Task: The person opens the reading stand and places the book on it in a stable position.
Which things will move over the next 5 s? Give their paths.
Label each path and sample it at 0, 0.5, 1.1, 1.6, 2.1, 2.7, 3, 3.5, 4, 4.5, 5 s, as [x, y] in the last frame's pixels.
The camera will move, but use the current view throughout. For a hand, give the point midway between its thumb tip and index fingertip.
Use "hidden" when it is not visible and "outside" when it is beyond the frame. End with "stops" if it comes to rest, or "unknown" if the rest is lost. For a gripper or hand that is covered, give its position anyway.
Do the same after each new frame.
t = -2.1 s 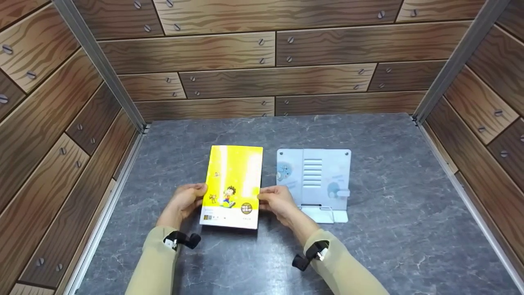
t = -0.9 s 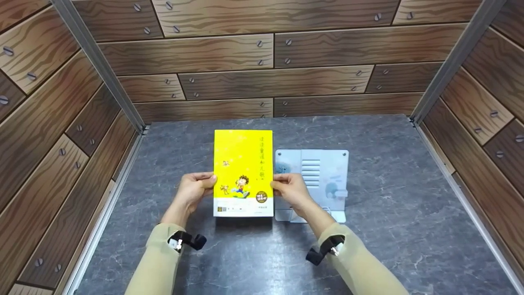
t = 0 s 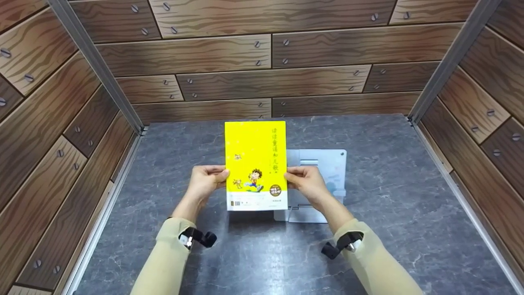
yellow children's book: [256, 166] [264, 161] [275, 157] [285, 154] [289, 150] [297, 147] [300, 146] [306, 146] [309, 147] [310, 152] [308, 158]
left hand: [238, 173] [246, 169] [257, 165] [265, 163] [270, 160] [276, 156] [279, 156] [284, 155] [289, 156] [289, 160] [288, 165]
right hand: [289, 176] [298, 171] [309, 162] [319, 159] [324, 156] [331, 153] [334, 152] [339, 152] [343, 153] [343, 158] [341, 163]

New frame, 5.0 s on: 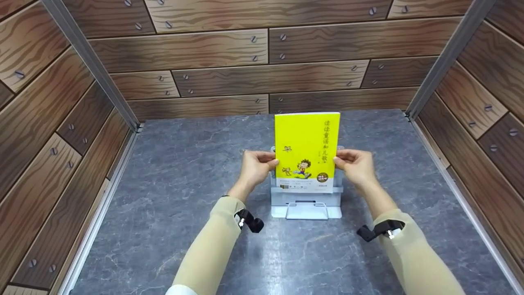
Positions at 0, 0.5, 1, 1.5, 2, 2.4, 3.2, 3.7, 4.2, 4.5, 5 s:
yellow children's book: [305, 154] [306, 160] [306, 164] [307, 166] [306, 161] [307, 154] [308, 164] [307, 168] [308, 170] stops
left hand: [285, 162] [285, 167] [286, 170] [286, 171] [285, 167] [285, 162] [288, 170] [287, 175] [287, 176] stops
right hand: [339, 159] [339, 165] [339, 168] [340, 170] [339, 166] [341, 161] [341, 169] [341, 173] stops

